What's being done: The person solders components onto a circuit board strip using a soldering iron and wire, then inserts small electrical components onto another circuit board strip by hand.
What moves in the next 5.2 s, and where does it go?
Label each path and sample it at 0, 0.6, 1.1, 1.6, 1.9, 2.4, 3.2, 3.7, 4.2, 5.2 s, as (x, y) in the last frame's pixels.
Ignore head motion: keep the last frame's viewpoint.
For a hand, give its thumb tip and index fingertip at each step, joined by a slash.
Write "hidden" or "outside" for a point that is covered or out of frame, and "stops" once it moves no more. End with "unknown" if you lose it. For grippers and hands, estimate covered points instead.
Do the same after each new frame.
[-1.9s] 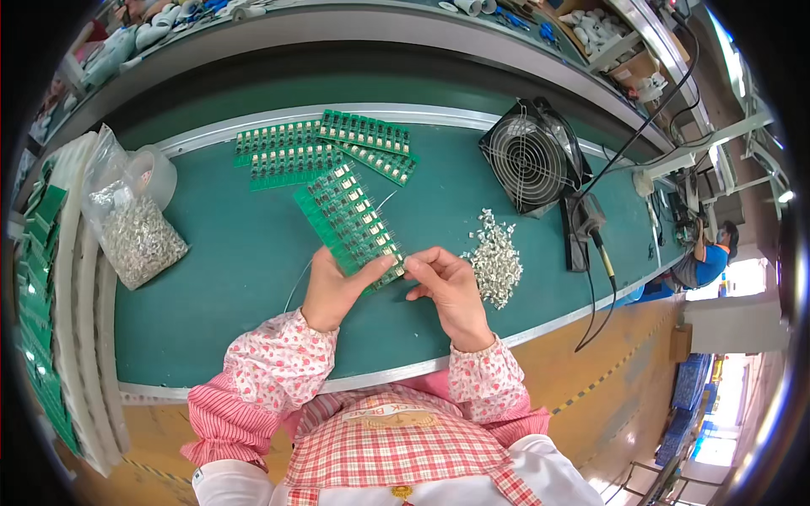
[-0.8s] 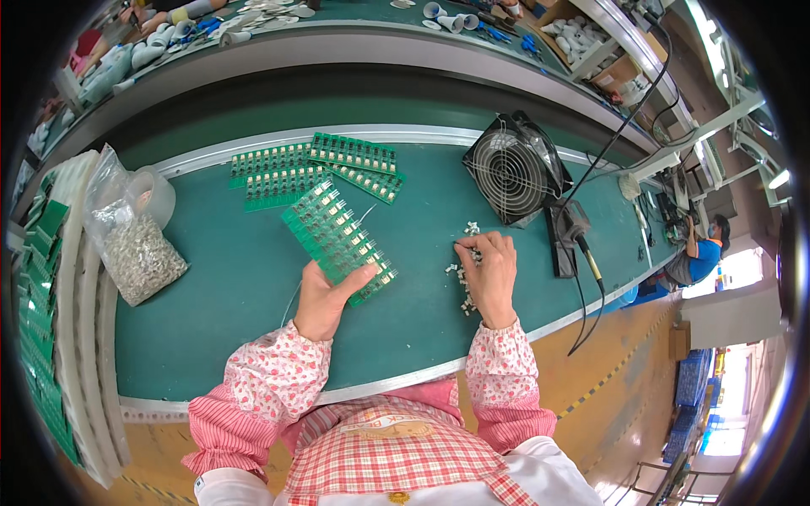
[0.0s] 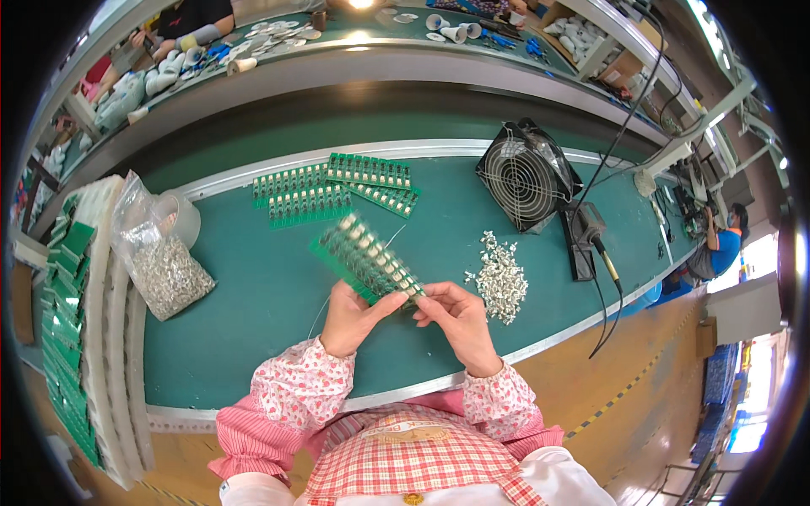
green circuit board strip: (367, 262) (406, 335) (411, 338) (407, 332) (407, 338) stops
soldering iron: (601, 249) (601, 249) (601, 249) (601, 249) (601, 249) (600, 337) (546, 380) (544, 378) (526, 365) (497, 354)
thin solder wire: (351, 278) (329, 324) (373, 340) (399, 322) (400, 333) (396, 355) (395, 358) (393, 362) (392, 374) (399, 365)
left hand: (401, 301)/(393, 275) (367, 340)/(367, 326) (423, 356)/(420, 329) (441, 349)/(435, 332) (446, 355)/(439, 340) (441, 363)/(437, 347) (437, 361)/(434, 347) (434, 364)/(434, 348) (430, 370)/(433, 351) (438, 365)/(438, 345)
right hand: (420, 302)/(416, 291) (460, 342)/(457, 328) (457, 345)/(458, 328) (532, 309)/(546, 280) (615, 256)/(606, 249) (590, 321)/(597, 315) (542, 379)/(546, 367) (537, 373)/(540, 364) (522, 356)/(520, 357) (467, 366)/(489, 340)

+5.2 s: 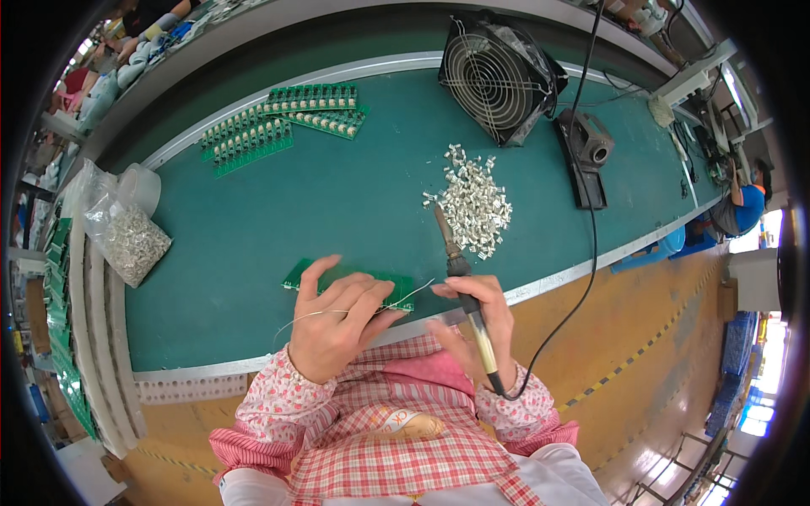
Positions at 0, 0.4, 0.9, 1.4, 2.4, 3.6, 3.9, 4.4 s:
soldering iron: (468, 299) (458, 276) (459, 277) (492, 295) (516, 327) (516, 313) (455, 287) (460, 288)
thin solder wire: (342, 311) (325, 277) (326, 270) (326, 274) (330, 289) (335, 315) (332, 277) (317, 267)
left hand: (395, 311)/(387, 287) (381, 294)/(369, 267) (384, 294)/(368, 272) (390, 299)/(371, 280) (386, 302)/(372, 283) (387, 311)/(377, 291) (391, 295)/(374, 274) (383, 290)/(366, 268)
right hand: (432, 314)/(452, 279) (420, 292)/(442, 254) (422, 293)/(443, 251) (463, 291)/(479, 267) (509, 320)/(505, 307) (500, 293)/(494, 293) (417, 296)/(437, 260) (419, 293)/(442, 257)

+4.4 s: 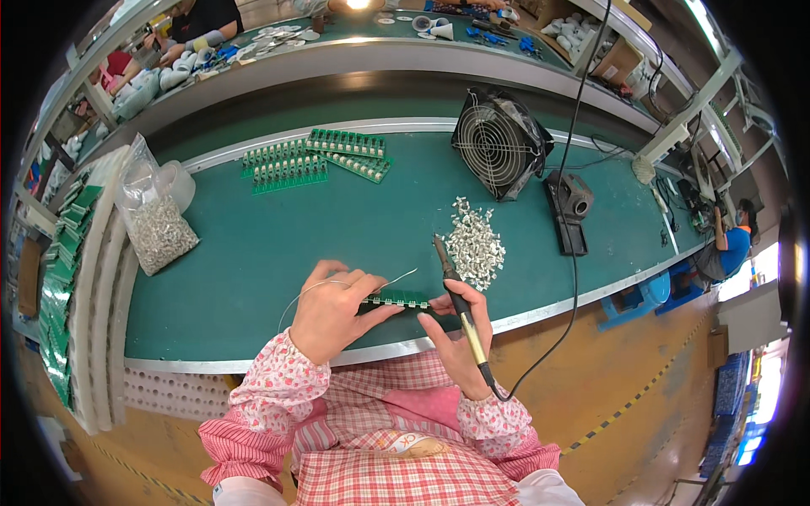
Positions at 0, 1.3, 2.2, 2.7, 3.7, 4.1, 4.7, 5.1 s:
soldering iron: (461, 309) (497, 342) (483, 319) (459, 303) (459, 308) (494, 346) (480, 344) (492, 330)
thin solder wire: (339, 282) (344, 325) (343, 322) (338, 283) (334, 296) (337, 316) (334, 321) (337, 328)
left hand: (394, 309)/(382, 288) (390, 326)/(381, 304) (391, 324)/(382, 301) (388, 307)/(377, 278) (393, 310)/(378, 291) (390, 318)/(377, 297) (387, 322)/(376, 299) (387, 326)/(376, 303)
right hand: (424, 316)/(446, 284) (492, 336)/(486, 333) (461, 321)/(472, 301) (424, 309)/(446, 286) (428, 315)/(448, 293) (486, 343)/(489, 331) (471, 342)/(474, 334) (480, 313)/(480, 320)

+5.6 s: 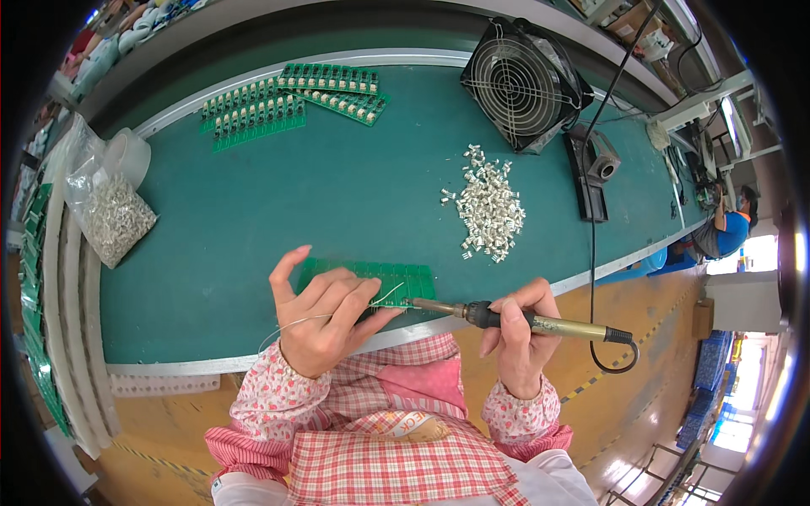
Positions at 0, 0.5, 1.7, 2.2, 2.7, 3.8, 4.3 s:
soldering iron: (515, 319) (529, 304) (458, 292) (465, 278) (498, 325) (486, 324) (483, 325)
thin solder wire: (329, 316) (329, 314) (299, 283) (280, 257) (287, 286) (293, 319) (295, 324)
left hand: (389, 302)/(373, 284) (389, 302)/(374, 285) (369, 301)/(355, 272) (352, 280)/(340, 255) (354, 300)/(347, 279) (353, 316)/(352, 295) (356, 315)/(353, 295)
right hand: (506, 299)/(503, 306) (525, 293)/(520, 290) (422, 294)/(444, 269) (428, 276)/(449, 251) (467, 307)/(481, 294) (469, 307)/(467, 311) (458, 307)/(459, 313)

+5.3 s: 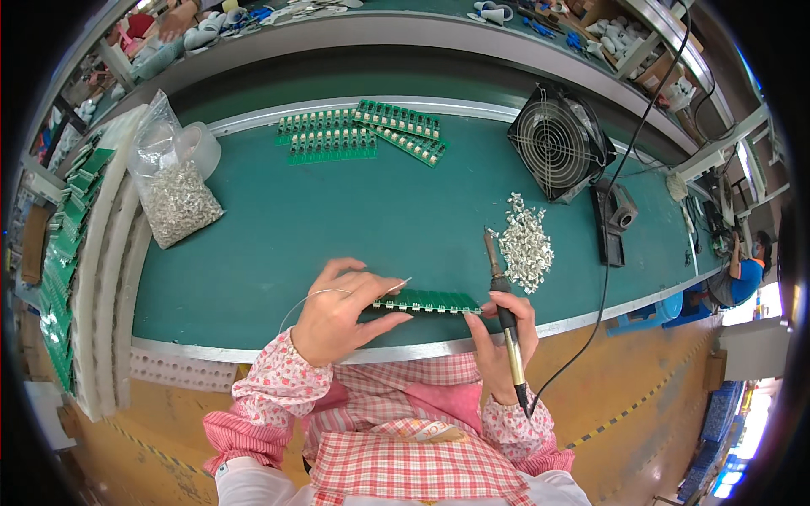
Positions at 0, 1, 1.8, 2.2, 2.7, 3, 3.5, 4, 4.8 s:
soldering iron: (505, 314) (497, 358) (504, 347) (505, 342) (506, 339) (520, 338) (524, 335) (514, 311) (498, 311)
thin solder wire: (339, 291) (336, 314) (338, 325) (337, 327) (340, 328) (340, 330) (341, 329) (332, 294) (293, 300)
left hand: (402, 317)/(398, 288) (393, 323)/(390, 300) (394, 327)/(392, 306) (393, 329)/(392, 307) (393, 329)/(392, 307) (394, 330)/(393, 308) (395, 329)/(394, 308) (395, 310)/(389, 289) (362, 314)/(341, 284)
right hand: (465, 318)/(492, 294) (480, 354)/(483, 343) (486, 334)/(483, 336) (491, 326)/(488, 332) (495, 327)/(491, 330) (509, 323)/(504, 327) (519, 323)/(513, 325) (479, 310)/(506, 286) (472, 302)/(491, 282)

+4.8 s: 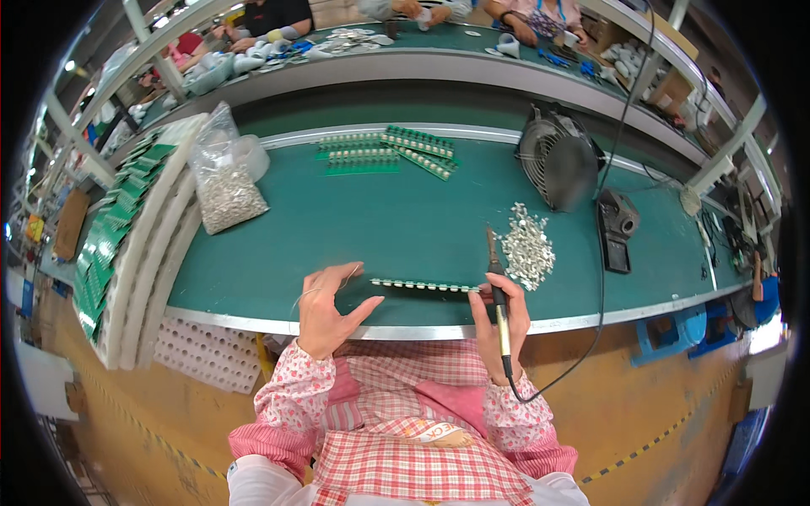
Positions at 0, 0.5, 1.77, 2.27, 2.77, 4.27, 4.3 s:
green circuit board strip: (424, 286) (403, 264) hidden hidden hidden (411, 262) (428, 267)
left hand: (377, 300)/(361, 271) (355, 252)/(351, 262) (363, 255)/(359, 265) (364, 255)/(359, 266) (362, 255)/(357, 267) (359, 266)/(350, 272) (358, 270)/(347, 273)
right hand: (476, 296)/(492, 276) (479, 279)/(488, 258) (478, 264)/(487, 245) stops

